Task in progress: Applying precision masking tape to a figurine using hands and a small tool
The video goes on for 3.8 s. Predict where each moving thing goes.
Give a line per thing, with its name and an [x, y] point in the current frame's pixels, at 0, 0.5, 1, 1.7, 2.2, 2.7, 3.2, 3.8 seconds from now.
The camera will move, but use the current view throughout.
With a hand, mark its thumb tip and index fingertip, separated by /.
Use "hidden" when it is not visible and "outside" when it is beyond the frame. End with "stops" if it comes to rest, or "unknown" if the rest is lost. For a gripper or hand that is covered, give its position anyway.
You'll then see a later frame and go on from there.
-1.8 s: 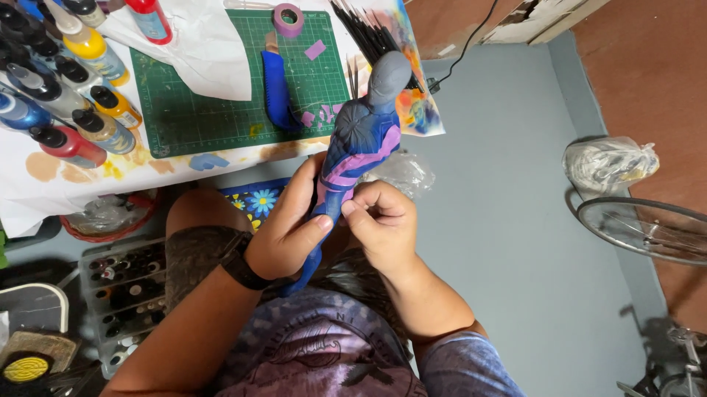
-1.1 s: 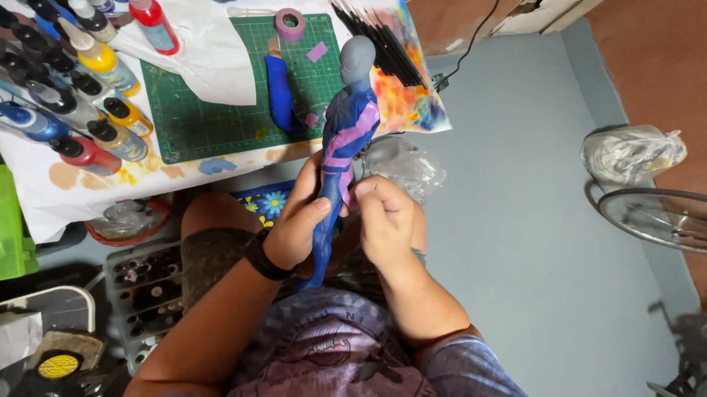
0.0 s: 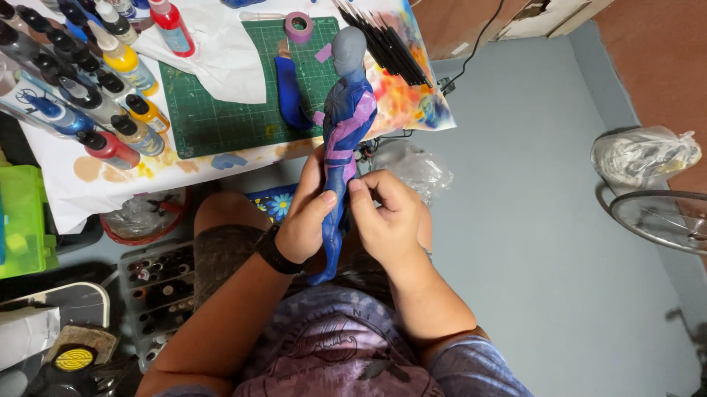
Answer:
blue figurine with gray head: [339, 154] [351, 162] [353, 160] [353, 159] [353, 160] [346, 153] [346, 155] [302, 157]
left hand: [332, 186]/[332, 132] [343, 194]/[351, 144] [340, 190]/[345, 139] [345, 185]/[348, 135] [344, 190]/[351, 146] [330, 182]/[347, 148] [331, 182]/[348, 147] [292, 198]/[304, 168]
right hand: [359, 177]/[355, 193] [360, 181]/[372, 166] [358, 183]/[378, 162] [360, 181]/[380, 160] [365, 175]/[385, 157] [358, 189]/[378, 168] [350, 189]/[372, 170] [367, 151]/[369, 149]

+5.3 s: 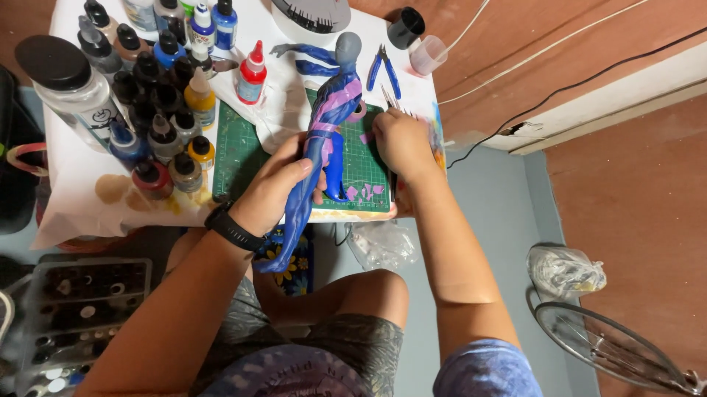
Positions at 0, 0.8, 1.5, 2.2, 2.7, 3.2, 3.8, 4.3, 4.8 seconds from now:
blue figurine with gray head: [320, 137] [318, 134] [316, 135] [341, 173] [386, 220] [385, 225] stops
purple masking tape strip: [363, 138] [363, 138] [395, 127] [366, 236] [387, 273] [382, 277] stops
left hand: [309, 160]/[322, 136] [308, 156]/[321, 140] [307, 159]/[320, 142] [329, 192]/[343, 172] [369, 245]/[389, 211] [369, 253]/[386, 211] [378, 244]/[394, 198] stops
right hand: [376, 132]/[378, 129] [373, 133]/[373, 129] [404, 123]/[400, 128] [363, 235]/[374, 234] [385, 272]/[398, 275] [380, 275]/[400, 282] stops

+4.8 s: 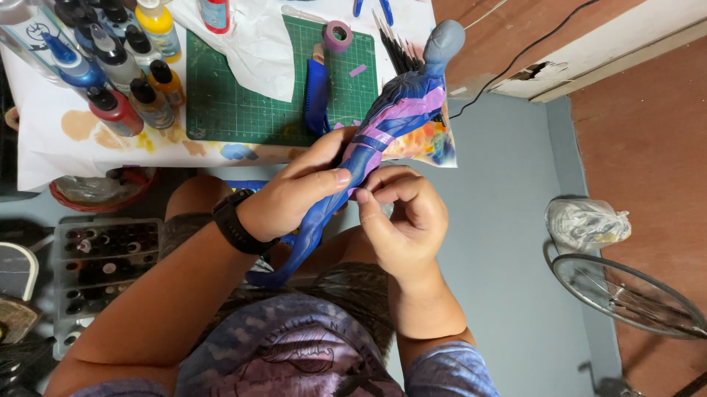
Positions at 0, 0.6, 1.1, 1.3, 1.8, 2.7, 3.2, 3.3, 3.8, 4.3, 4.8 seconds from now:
blue figurine with gray head: [366, 149] [367, 151] [368, 155] [370, 158] [371, 159] [372, 160] [372, 157] [371, 158] [371, 162] stops
purple masking tape strip: [352, 192] [354, 195] [355, 199] [356, 200] [356, 202] stops
left hand: [355, 167]/[376, 118] [354, 173]/[371, 117] [354, 175]/[380, 138] [358, 177]/[385, 137] [357, 178]/[386, 141] [361, 181]/[390, 133] [355, 174]/[377, 127] [356, 176]/[377, 134] [354, 181]/[380, 137] [354, 183]/[383, 139] [352, 189]/[381, 148]
right hand: [357, 190]/[375, 203] [357, 189]/[374, 204] [358, 198]/[380, 211] [360, 199]/[379, 214] [359, 201]/[377, 215] [359, 198]/[376, 215] [357, 193]/[377, 204] [356, 193]/[379, 203] [364, 198]/[377, 204] [375, 196]/[383, 203] [375, 193]/[382, 200]

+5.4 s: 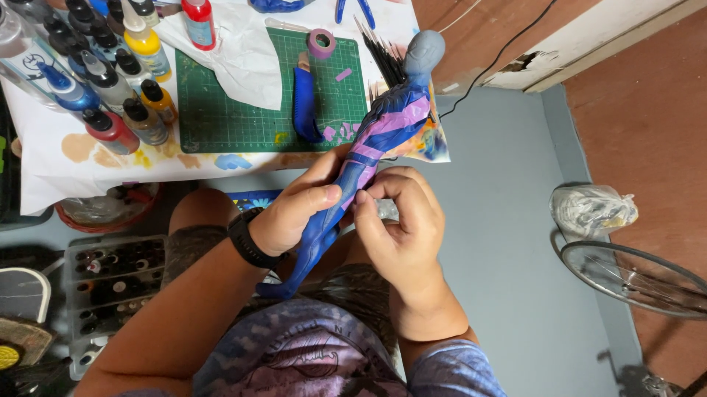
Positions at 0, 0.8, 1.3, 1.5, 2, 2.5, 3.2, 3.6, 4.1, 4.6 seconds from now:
blue figurine with gray head: [358, 163] [356, 163] [356, 162] [353, 158] [349, 147] [334, 139] [259, 77] [264, 78] stops
purple masking tape strip: [348, 201] [346, 201] [348, 196] [346, 194] [346, 180] [310, 148] [264, 108] [270, 110] stops
left hand: [341, 190]/[367, 148] [340, 192]/[366, 148] [339, 187]/[366, 151] [334, 182]/[360, 149] [338, 167]/[359, 135] [325, 160]/[341, 128] [253, 105]/[270, 87] [256, 102]/[276, 85] [261, 107]/[278, 85] [261, 105]/[278, 84]
right hand: [362, 187]/[369, 196] [362, 187]/[368, 197] [367, 183]/[379, 182] [353, 185]/[372, 179] [339, 186]/[371, 158] [325, 173]/[355, 149] [349, 73]/[346, 65] [354, 70]/[352, 63] stops

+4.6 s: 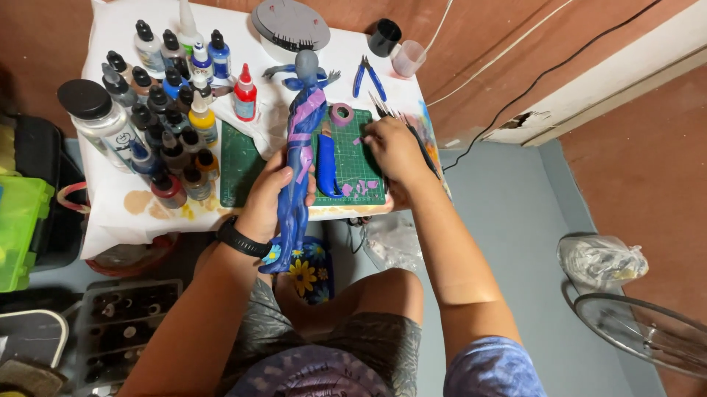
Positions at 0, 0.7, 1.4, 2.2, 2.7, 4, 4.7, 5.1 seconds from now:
blue figurine with gray head: [299, 150] [297, 149] [307, 179] [318, 209] [319, 211] stops
purple masking tape strip: [302, 174] [301, 174] [335, 211] [367, 221] [371, 222] stops
purple masking tape strip: [358, 141] [372, 131] [360, 230] [370, 229] stops
left hand: [294, 169]/[307, 151] [292, 169]/[306, 154] [326, 205]/[319, 163] [361, 229]/[349, 191] [363, 228]/[344, 193] [364, 232]/[342, 195] stops
right hand: [367, 137]/[368, 133] [379, 128]/[381, 132] [365, 231]/[369, 235] [379, 229]/[384, 237] stops

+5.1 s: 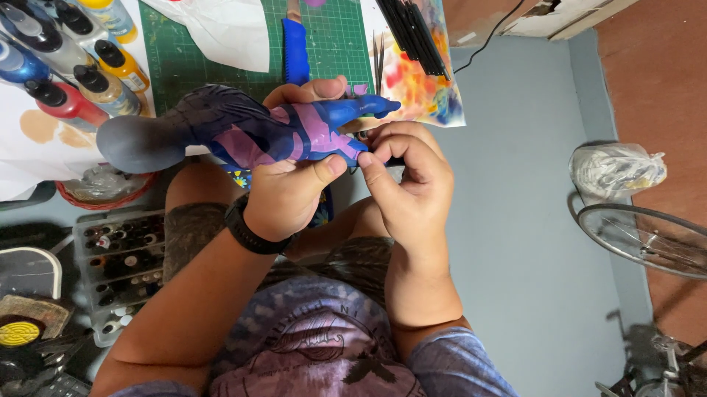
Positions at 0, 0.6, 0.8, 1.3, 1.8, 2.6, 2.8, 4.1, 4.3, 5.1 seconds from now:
blue figurine with gray head: [282, 131] [285, 120] [290, 119] [287, 123] [290, 118] [294, 81] [296, 82] [306, 86] [305, 86] [309, 81]
purple masking tape strip: [356, 143] [351, 140] [354, 140] [355, 142] [350, 140] [346, 125] [348, 125] stops
purple masking tape strip: [348, 149] [354, 149] [358, 149] [356, 150] [352, 146] [358, 140] [356, 139] [363, 139] stops
left hand: [345, 157]/[311, 105] [341, 147]/[319, 93] [340, 149]/[317, 91] [340, 149]/[314, 89] [345, 142]/[329, 86] [335, 125]/[321, 60] [336, 124]/[322, 58] [350, 125]/[337, 70] [349, 127]/[337, 71] [349, 121]/[334, 69]
right hand: [364, 153]/[374, 166] [375, 148]/[374, 158] [378, 147]/[375, 158] [369, 148]/[373, 159] [357, 145]/[373, 158] [376, 146]/[376, 155] [372, 147]/[373, 155] [374, 144]/[376, 155] stops

